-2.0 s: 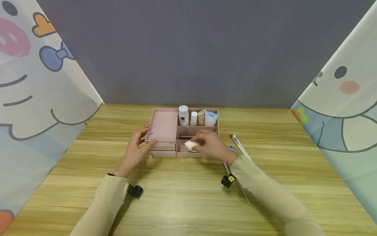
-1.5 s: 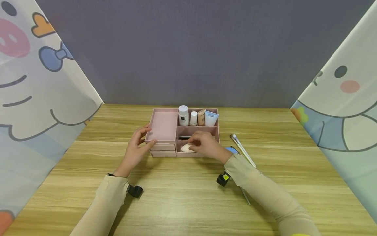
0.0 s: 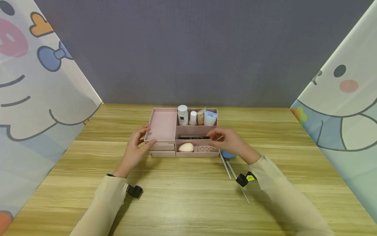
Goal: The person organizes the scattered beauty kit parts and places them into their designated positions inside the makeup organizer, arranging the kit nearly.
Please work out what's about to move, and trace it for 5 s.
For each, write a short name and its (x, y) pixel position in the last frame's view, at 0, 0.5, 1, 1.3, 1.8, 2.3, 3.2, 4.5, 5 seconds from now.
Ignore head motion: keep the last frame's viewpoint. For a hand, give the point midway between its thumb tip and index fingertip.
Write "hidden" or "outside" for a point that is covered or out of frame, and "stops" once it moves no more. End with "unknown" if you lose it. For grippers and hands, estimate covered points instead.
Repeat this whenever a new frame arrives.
blue makeup sponge: (229, 154) (229, 154) (229, 154) (229, 154) (229, 153) (230, 151) (224, 143) (206, 147) (206, 148)
right hand: (208, 142) (221, 143) (230, 146) (231, 148) (228, 152) (230, 152) (227, 147) (209, 150) (208, 149)

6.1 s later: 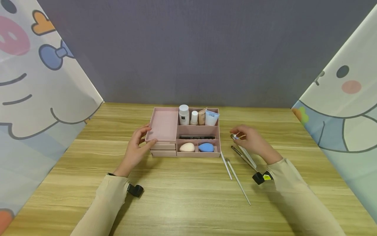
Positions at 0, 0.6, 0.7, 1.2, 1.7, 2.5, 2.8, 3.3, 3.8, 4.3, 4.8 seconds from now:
white makeup brush with pale bristles: (244, 150) (244, 150) (244, 150) (244, 150) (245, 149) (247, 148) (247, 146) (244, 142) (239, 139) (227, 139) (213, 141)
right hand: (235, 138) (244, 142) (245, 143) (245, 147) (244, 148) (246, 147) (246, 144) (244, 138) (239, 136) (226, 135) (212, 138)

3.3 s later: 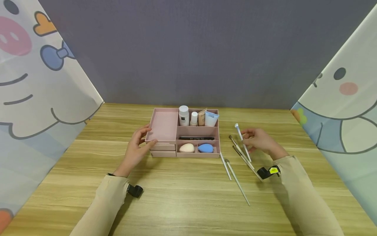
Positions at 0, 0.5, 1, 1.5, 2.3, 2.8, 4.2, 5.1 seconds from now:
white makeup brush with pale bristles: (243, 142) (238, 139) (226, 139) (213, 142) (195, 143) (188, 141) (168, 123) (157, 121)
right hand: (243, 139) (238, 136) (225, 136) (211, 139) (192, 142) (183, 139) (165, 118) (154, 117)

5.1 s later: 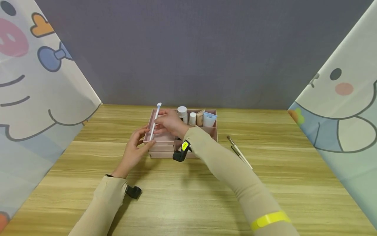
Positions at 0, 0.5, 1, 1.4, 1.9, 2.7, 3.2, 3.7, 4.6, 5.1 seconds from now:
right hand: (152, 118) (152, 120) (154, 118) (160, 119) (173, 123) (193, 125) (207, 127) (221, 130) (236, 137) (238, 146)

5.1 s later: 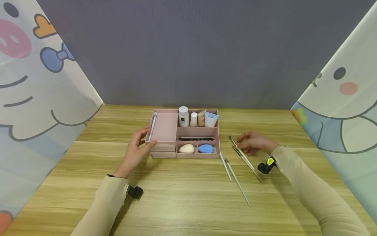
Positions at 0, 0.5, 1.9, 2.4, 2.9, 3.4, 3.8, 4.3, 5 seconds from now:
cream makeup brush with brown bristles: (242, 153) (242, 153) (243, 151) (240, 150) (236, 148) (230, 148) (223, 146) (213, 145) (196, 146)
right hand: (240, 146) (238, 148) (240, 148) (236, 144) (232, 141) (225, 138) (218, 137) (207, 135) (189, 136)

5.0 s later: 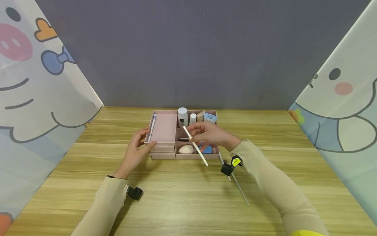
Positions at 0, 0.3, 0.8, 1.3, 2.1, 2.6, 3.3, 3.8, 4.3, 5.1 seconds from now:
cream makeup brush with brown bristles: (195, 145) (188, 144) (177, 140) (168, 135) (160, 125) (159, 121) (158, 123) (154, 128) stops
right hand: (188, 136) (180, 135) (169, 131) (162, 123) (159, 115) (159, 112) (156, 117) (154, 120) (154, 119) (165, 118)

